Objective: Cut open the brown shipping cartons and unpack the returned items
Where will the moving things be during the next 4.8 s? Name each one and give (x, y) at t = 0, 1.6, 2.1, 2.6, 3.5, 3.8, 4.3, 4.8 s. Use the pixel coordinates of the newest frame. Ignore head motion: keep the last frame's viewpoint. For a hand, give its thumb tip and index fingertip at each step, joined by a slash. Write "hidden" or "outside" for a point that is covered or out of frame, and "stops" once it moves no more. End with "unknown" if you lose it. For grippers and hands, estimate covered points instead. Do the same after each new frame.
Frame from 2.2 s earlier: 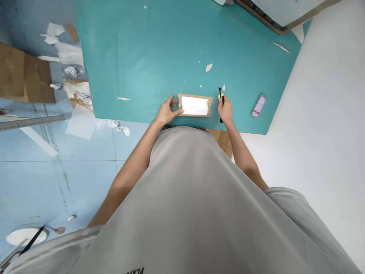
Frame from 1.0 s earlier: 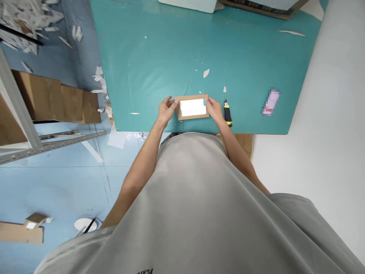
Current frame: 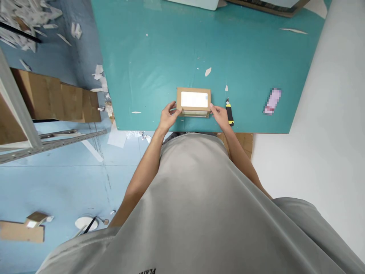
small brown carton with white labels: (194, 101) (205, 99) (178, 97) (181, 97) (192, 110) stops
black and yellow utility knife: (229, 113) (229, 113) (229, 113) (229, 113) (229, 113) (228, 109) (195, 113) (190, 109)
left hand: (181, 110)/(177, 102) (205, 113)/(206, 103) unknown
right hand: (207, 106)/(207, 112) (221, 99)/(217, 98) (166, 125)/(165, 106) (184, 113)/(186, 96) (211, 108)/(208, 107) (225, 112)/(229, 106) (195, 112)/(193, 108) (191, 110)/(191, 110)

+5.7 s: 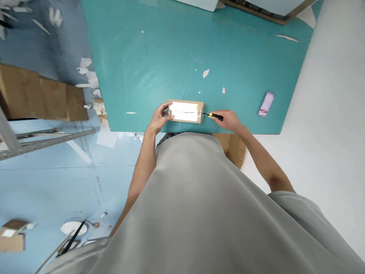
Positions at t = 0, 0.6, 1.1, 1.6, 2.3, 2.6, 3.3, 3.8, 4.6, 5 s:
small brown carton with white labels: (186, 111) (195, 107) (201, 107) stops
black and yellow utility knife: (217, 116) (218, 112) (212, 115) (197, 116) (197, 128) (214, 113) (212, 114) (212, 114) (217, 115) (214, 113)
left hand: (176, 116)/(173, 104) (181, 114)/(180, 106) (194, 99)/(191, 96) (194, 98)/(192, 97) (191, 98)/(191, 95) (190, 112)/(193, 96) (185, 116)/(185, 109) (193, 120)/(186, 117) (208, 116)/(211, 106) (208, 115)/(211, 106)
right hand: (209, 116)/(210, 117) (206, 109)/(209, 111) (207, 113)/(207, 110) (196, 117)/(196, 110) (196, 129)/(196, 122) (213, 114)/(214, 107) (210, 116)/(211, 107) (210, 116)/(209, 107) (214, 116)/(215, 106) (212, 118)/(214, 107)

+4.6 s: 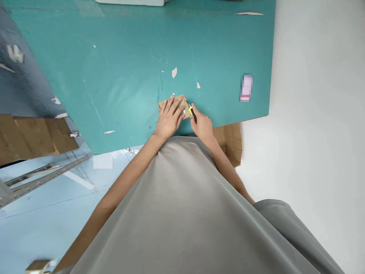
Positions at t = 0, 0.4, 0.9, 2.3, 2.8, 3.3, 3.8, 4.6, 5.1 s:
small brown carton with white labels: (176, 107) (176, 108) (177, 110) (154, 118) (153, 121) (151, 119) (154, 118) (153, 124) (155, 122)
black and yellow utility knife: (193, 113) (189, 112) (193, 120) hidden (156, 126) (149, 123) (159, 117) (184, 131) (172, 120)
left hand: (186, 116)/(187, 105) (185, 115)/(187, 105) (185, 115)/(188, 106) (150, 127)/(151, 117) (141, 129)/(139, 118) (142, 127)/(140, 116) (142, 127)/(140, 115) (135, 124)/(135, 115) (143, 128)/(144, 120)
right hand: (192, 115)/(191, 104) (190, 117)/(190, 105) (194, 124)/(194, 112) unknown

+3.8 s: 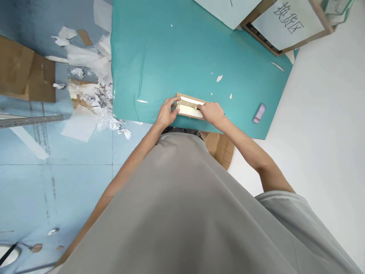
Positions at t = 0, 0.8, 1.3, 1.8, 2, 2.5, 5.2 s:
black and yellow utility knife: (199, 107) (216, 126) (211, 113) (201, 116) (192, 116) (189, 118) (216, 120)
left hand: (178, 109)/(180, 99) (172, 105)/(172, 97) (177, 111)/(178, 104) (190, 101)/(187, 99) (192, 101)/(187, 98) (190, 102)/(186, 100) (195, 115)/(191, 104)
right hand: (204, 110)/(200, 109) (212, 124)/(209, 123) (202, 111)/(202, 114) (198, 117)/(199, 109) (191, 119)/(191, 109) (188, 121)/(189, 114) (213, 121)/(212, 115)

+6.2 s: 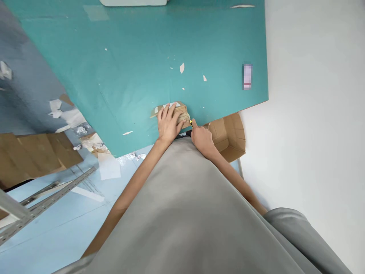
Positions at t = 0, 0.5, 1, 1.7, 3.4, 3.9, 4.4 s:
small brown carton with white labels: (174, 116) (175, 114) (173, 116) (161, 121) (174, 102) (188, 89) (203, 86)
black and yellow utility knife: (192, 125) (195, 124) (196, 122) (213, 98) stops
bunch of orange product packets: hidden hidden hidden hidden hidden (172, 97) (145, 95)
left hand: (186, 120)/(184, 114) (185, 115)/(181, 108) (184, 115)/(180, 109) (162, 120)/(153, 121) (163, 107)/(161, 100) (175, 104)/(171, 100) (139, 99)/(134, 104)
right hand: (195, 131)/(193, 117) (195, 129)/(195, 119) (196, 123)/(196, 113) (186, 120)/(178, 112) (187, 96)/(185, 97) unknown

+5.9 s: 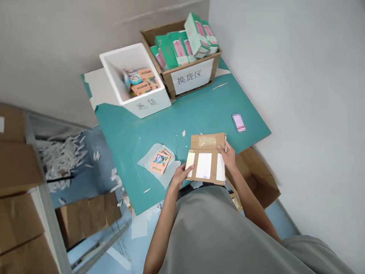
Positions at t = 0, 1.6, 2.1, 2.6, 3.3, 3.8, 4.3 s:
small brown carton with white labels: (206, 160) (240, 221) (240, 221) hidden hidden hidden hidden
bunch of orange product packets: (161, 161) (161, 161) (161, 161) (164, 160) (166, 161) (172, 165) (181, 164)
translucent white plastic wrap: (158, 166) (158, 166) (158, 166) (166, 165) (169, 169) (166, 169) (174, 170)
left hand: (196, 166)/(191, 164) (232, 236)/(233, 226) (204, 198)/(199, 193) (162, 172)/(155, 168) (168, 164)/(160, 160) (169, 164)/(165, 168) (168, 167)/(168, 166)
right hand: (218, 145)/(220, 137) (253, 261)/(251, 260) (236, 218)/(235, 216) (201, 178)/(202, 175) (184, 171)/(182, 169) (171, 167)/(175, 167) (179, 166)/(183, 164)

